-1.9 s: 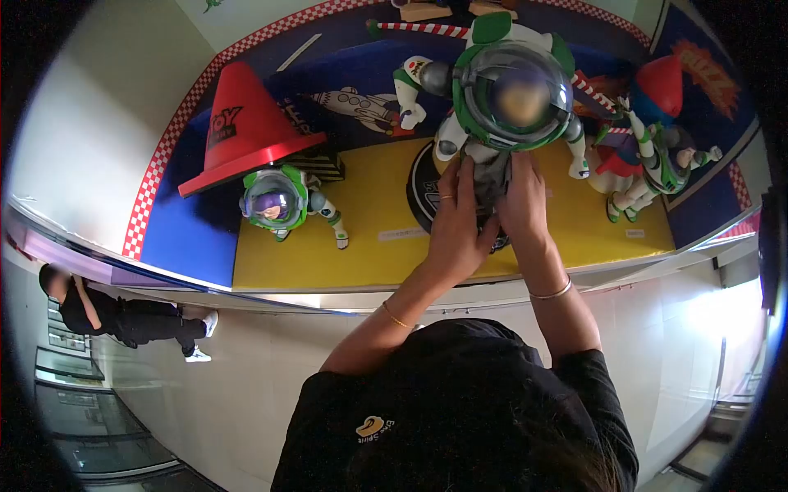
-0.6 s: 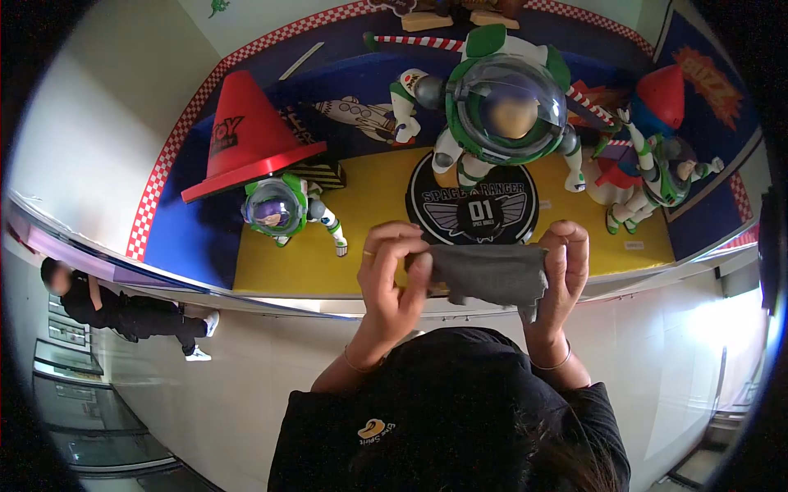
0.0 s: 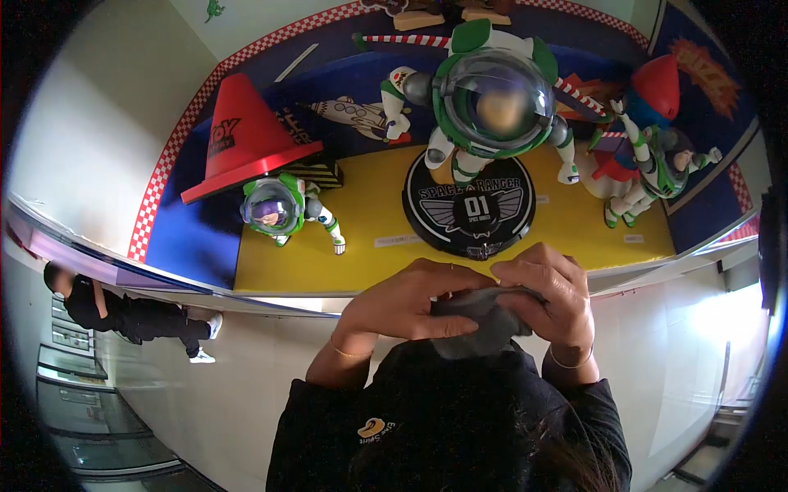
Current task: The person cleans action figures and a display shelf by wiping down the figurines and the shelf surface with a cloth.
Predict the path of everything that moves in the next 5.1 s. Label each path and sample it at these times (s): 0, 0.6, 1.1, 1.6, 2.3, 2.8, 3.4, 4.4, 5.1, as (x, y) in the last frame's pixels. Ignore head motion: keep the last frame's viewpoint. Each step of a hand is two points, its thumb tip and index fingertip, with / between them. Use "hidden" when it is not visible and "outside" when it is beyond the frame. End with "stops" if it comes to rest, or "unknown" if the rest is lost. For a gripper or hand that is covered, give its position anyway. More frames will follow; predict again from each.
grey cleaning cloth: (483, 322) (476, 301) (471, 280) (435, 201) (470, 216) (454, 161) (491, 182) (485, 197) (508, 205)
left hand: (467, 320)/(485, 296) (469, 301)/(464, 280) (455, 291)/(454, 279) (429, 181)/(418, 148) (442, 167)/(467, 123) (462, 181)/(490, 145) (487, 182)/(495, 148) (455, 152)/(472, 129) (481, 175)/(502, 141)
right hand: (489, 303)/(492, 273) (504, 280)/(504, 273) (517, 247)/(515, 239) (473, 231)/(469, 210) (474, 231)/(472, 218) (475, 235)/(473, 220) (478, 238)/(473, 217) stops

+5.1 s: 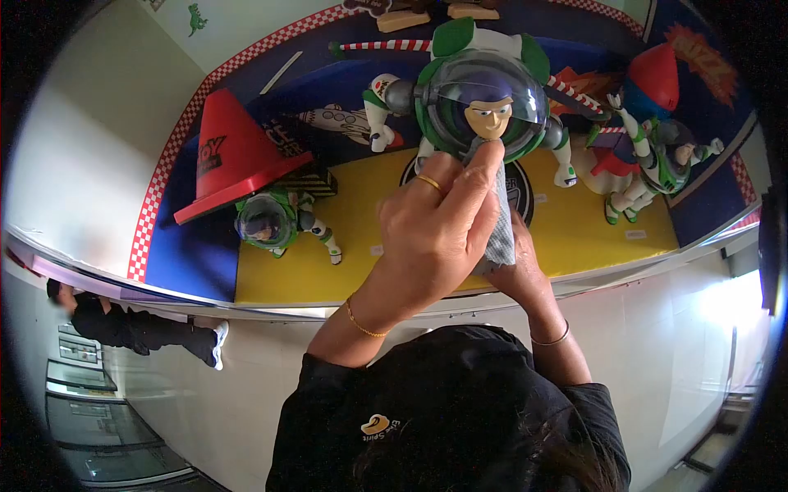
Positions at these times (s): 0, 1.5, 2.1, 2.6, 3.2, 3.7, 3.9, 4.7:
grey cleaning cloth: (500, 215) (441, 210) (472, 204) (519, 209) (517, 241) (563, 276) (577, 260) (537, 180)
left hand: (470, 184)/(491, 148) (411, 175)/(416, 132) (442, 177)/(448, 130) (499, 201)/(515, 157) (523, 271)/(520, 238) (538, 276)/(529, 248) (563, 260)/(569, 229) (503, 244)/(507, 218)
right hand: (471, 245)/(471, 219) (471, 240)/(469, 221) (474, 241)/(470, 218) (474, 243)/(473, 217) (486, 259)/(485, 232) (534, 290)/(528, 260) (570, 263)/(567, 222) (557, 160)/(558, 119)

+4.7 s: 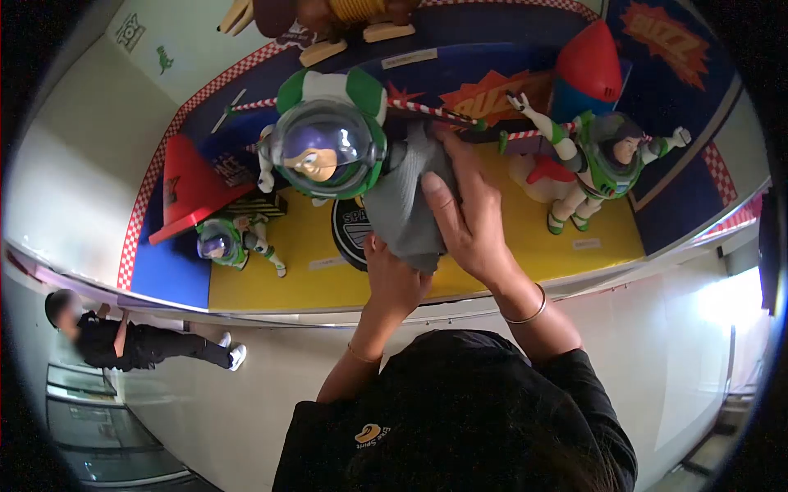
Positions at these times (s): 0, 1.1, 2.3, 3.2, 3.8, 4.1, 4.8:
grey cleaning cloth: (409, 203) (524, 276) (570, 249) (576, 254) (608, 262) (630, 259) (653, 237)
Buzz Lightyear figure with red and blue rocket: (603, 148) (603, 148) (603, 148) (593, 153) (597, 158) (588, 168) (600, 196)
left hand: (427, 258)/(428, 234) (505, 273)/(503, 242) (549, 230)/(544, 199) (587, 208)/(578, 204) (602, 212)/(592, 195) (586, 222)/(580, 207) (575, 233)/(589, 202)
right hand: (430, 180)/(436, 136) (568, 268)/(572, 248) (600, 242)/(604, 224) (603, 239)/(605, 224) (639, 245)/(634, 233) (662, 250)/(657, 237) (652, 227)/(655, 212)

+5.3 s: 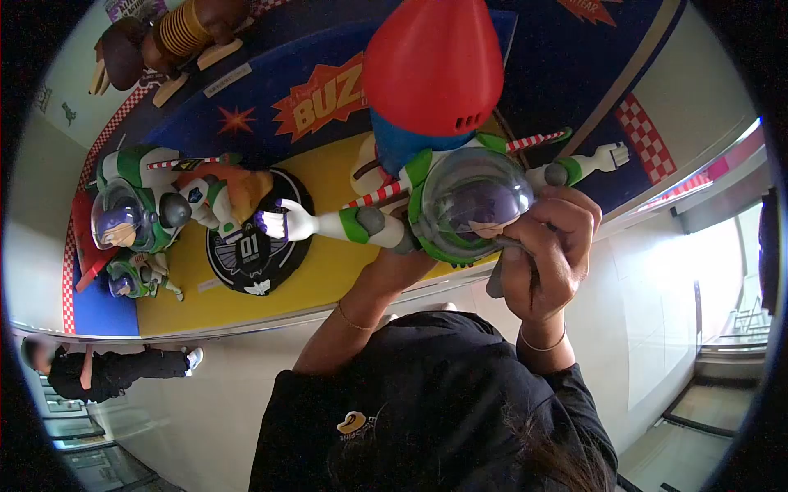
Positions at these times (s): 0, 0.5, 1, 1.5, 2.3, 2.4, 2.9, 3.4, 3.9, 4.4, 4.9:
grey cleaning cloth: (500, 273) (476, 278) (488, 271) (506, 273) (496, 274) (493, 276) (486, 262) (473, 282) (446, 294) (480, 283) (511, 269)
Buzz Lightyear figure with red and blue rocket: (465, 194) (468, 193) (469, 193) (474, 196) (484, 194) (481, 192) (479, 180) (489, 193) (486, 185) (472, 183) (469, 194)
left hand: (453, 235)/(451, 199) (453, 234)/(454, 207) (447, 231)/(452, 206) (443, 235)/(448, 209) (444, 237)/(450, 209) (451, 234)/(447, 198) (451, 230)/(450, 192) (452, 238)/(454, 204) (450, 231)/(452, 199) (447, 230)/(450, 199) (437, 232)/(433, 193)
right hand: (504, 242)/(500, 228) (482, 256)/(484, 241) (487, 253)/(497, 248) (500, 234)/(505, 228) (496, 247)/(495, 233) (493, 249)/(489, 238) (485, 246)/(483, 235) (488, 266)/(482, 248) (468, 274)/(452, 261) (510, 261)/(516, 255) (521, 231)/(517, 225)

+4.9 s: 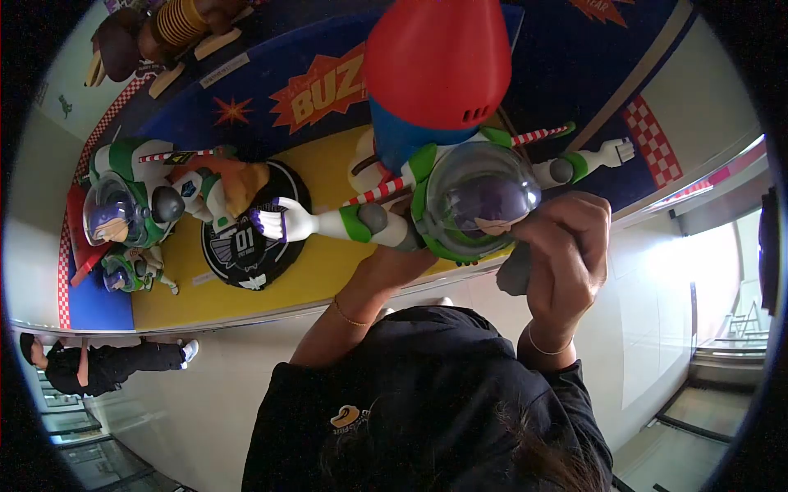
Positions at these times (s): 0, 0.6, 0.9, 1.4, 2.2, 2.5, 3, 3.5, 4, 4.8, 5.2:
grey cleaning cloth: (513, 271) (501, 274) (496, 270) (482, 283) (461, 291) (447, 292) (510, 270) (511, 265) (484, 275) (440, 255) (438, 270)
Buzz Lightyear figure with red and blue rocket: (470, 191) (479, 189) (480, 181) (484, 186) (487, 185) (485, 182) (478, 188) (476, 190) (477, 180) (448, 136) (444, 134)
left hand: (437, 229)/(433, 188) (452, 231)/(452, 197) (448, 228)/(458, 192) (452, 229)/(458, 196) (452, 225)/(456, 187) (454, 225)/(459, 187) (447, 236)/(450, 198) (449, 230)/(444, 193) (455, 227)/(456, 187) (450, 209)/(450, 176) (452, 194)/(455, 170)
right hand: (524, 232)/(521, 225) (511, 238)/(504, 237) (506, 239)/(500, 229) (497, 249)/(486, 243) (484, 259)/(478, 247) (468, 261)/(459, 252) (534, 247)/(539, 246) (510, 231)/(515, 223) (495, 243)/(491, 233) (450, 205)/(429, 189) (437, 250)/(426, 240)

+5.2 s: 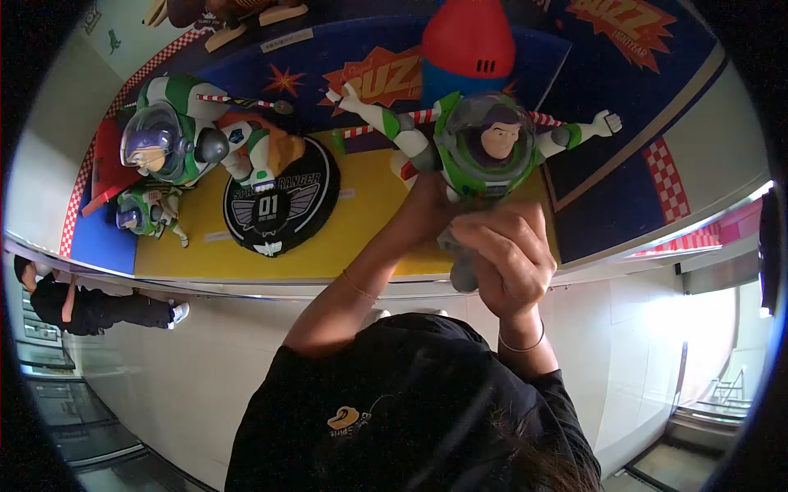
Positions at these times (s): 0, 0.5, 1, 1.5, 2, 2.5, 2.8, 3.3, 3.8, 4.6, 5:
grey cleaning cloth: (461, 258) (484, 246) (478, 253) (476, 265) (386, 204) (419, 94) (417, 93) (418, 192) (523, 247) (529, 174) (481, 222)
left hand: (479, 198)/(485, 177) (476, 200)/(464, 175) (458, 202)/(445, 183) (468, 252)/(468, 233) (335, 192)/(322, 177) (415, 135)/(432, 99) (415, 137)/(427, 109) (427, 236)/(431, 219) (472, 287)/(485, 264) (453, 221)/(446, 179) (455, 219)/(444, 180)
right hand: (462, 241)/(455, 227) (516, 225)/(517, 210) (511, 234)/(511, 220) (508, 248)/(503, 228) (505, 242)/(504, 216) (484, 236)/(477, 228) (491, 234)/(476, 225) (484, 239)/(485, 227) (558, 241)/(568, 230) (547, 198)/(543, 162) (497, 212)/(511, 179)

